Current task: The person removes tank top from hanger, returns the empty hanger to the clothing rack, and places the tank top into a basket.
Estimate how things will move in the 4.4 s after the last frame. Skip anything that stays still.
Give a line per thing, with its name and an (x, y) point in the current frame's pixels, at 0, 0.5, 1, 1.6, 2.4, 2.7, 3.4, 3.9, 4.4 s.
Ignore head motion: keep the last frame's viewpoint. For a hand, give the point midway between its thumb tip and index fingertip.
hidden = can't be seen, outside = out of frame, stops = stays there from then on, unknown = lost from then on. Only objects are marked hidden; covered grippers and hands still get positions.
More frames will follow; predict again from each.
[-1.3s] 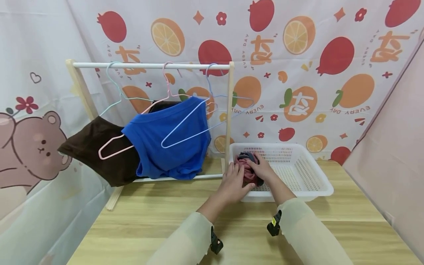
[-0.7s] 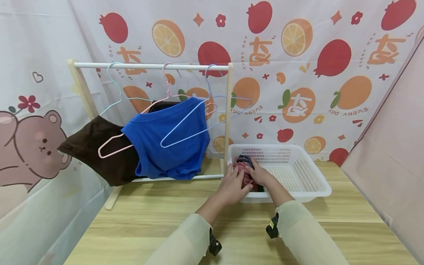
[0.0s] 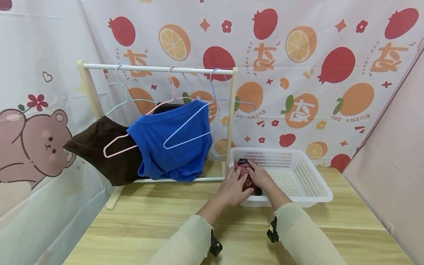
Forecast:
left hand: (239, 182) (238, 188) (235, 192) (236, 193) (234, 182) (226, 177) (201, 153) (165, 101) (159, 91)
right hand: (237, 164) (234, 170) (237, 170) (235, 171) (237, 155) (225, 145) (216, 134) stops

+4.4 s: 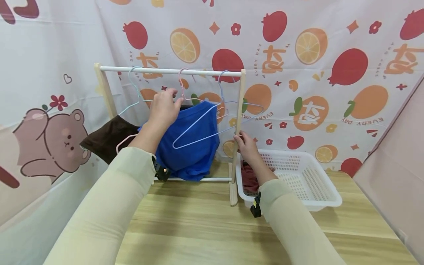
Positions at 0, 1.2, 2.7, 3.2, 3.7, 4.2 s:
blue tank top: (187, 144) (190, 140) (179, 169) (178, 171) (177, 174) (183, 171)
pink hanger: (180, 113) (178, 105) (169, 154) (168, 162) (172, 165) (180, 160)
left hand: (169, 94) (167, 93) (156, 144) (152, 152) (159, 155) (167, 151)

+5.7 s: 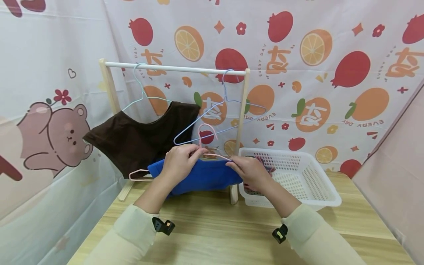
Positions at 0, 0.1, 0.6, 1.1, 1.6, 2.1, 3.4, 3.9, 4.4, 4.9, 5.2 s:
blue tank top: (202, 176) (202, 176) (204, 178) (207, 177) (212, 173) (214, 173) (211, 178) (206, 179) stops
pink hanger: (199, 162) (199, 162) (200, 164) (198, 164) (194, 161) (192, 160) (201, 157) (206, 151) (209, 148) (210, 143) (211, 143)
left hand: (193, 153) (193, 154) (192, 157) (189, 159) (183, 155) (179, 152) (186, 148) (189, 143) (187, 137) stops
right hand: (219, 167) (219, 167) (223, 170) (229, 168) (242, 159) (247, 159) (231, 162) (215, 170) (207, 171) (196, 164) (190, 162)

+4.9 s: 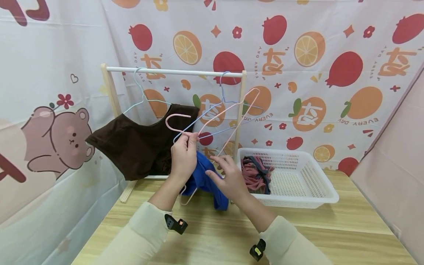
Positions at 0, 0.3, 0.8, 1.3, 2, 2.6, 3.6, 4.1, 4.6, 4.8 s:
pink hanger: (209, 145) (210, 144) (213, 146) (214, 144) (213, 142) (211, 139) (192, 120) (171, 110) (159, 123) (148, 122)
left hand: (186, 136) (187, 137) (190, 139) (189, 139) (187, 137) (185, 134) (162, 124) (140, 120) (124, 121) (113, 119)
right hand: (196, 166) (190, 164) (193, 163) (199, 161) (201, 164) (201, 165) (194, 179) (200, 180) (203, 176) (204, 176)

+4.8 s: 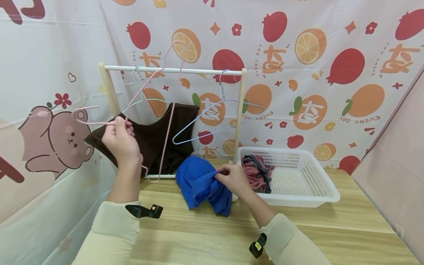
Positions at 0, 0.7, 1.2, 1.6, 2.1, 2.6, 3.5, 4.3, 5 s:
pink hanger: (146, 122) (151, 131) (168, 114) (176, 108) (186, 101) (188, 115) (185, 120) stops
left hand: (111, 119) (128, 118) (152, 100) (170, 84) (178, 81) (180, 94) (203, 126) (199, 176) (201, 182)
right hand: (204, 175) (204, 175) (205, 175) (206, 175) (209, 174) (209, 177) (212, 180) (196, 197) (199, 199)

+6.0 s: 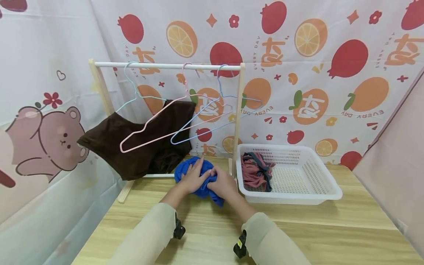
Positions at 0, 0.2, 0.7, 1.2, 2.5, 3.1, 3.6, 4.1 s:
blue tank top: (201, 180) (205, 173) (218, 172) (213, 170) (212, 171) (208, 167) (212, 165) (223, 165)
left hand: (196, 163) (200, 158) (203, 168) (188, 156) (200, 149) unknown
right hand: (200, 182) (201, 166) (206, 164) (209, 166) (198, 168) (204, 167) (209, 158) (217, 158)

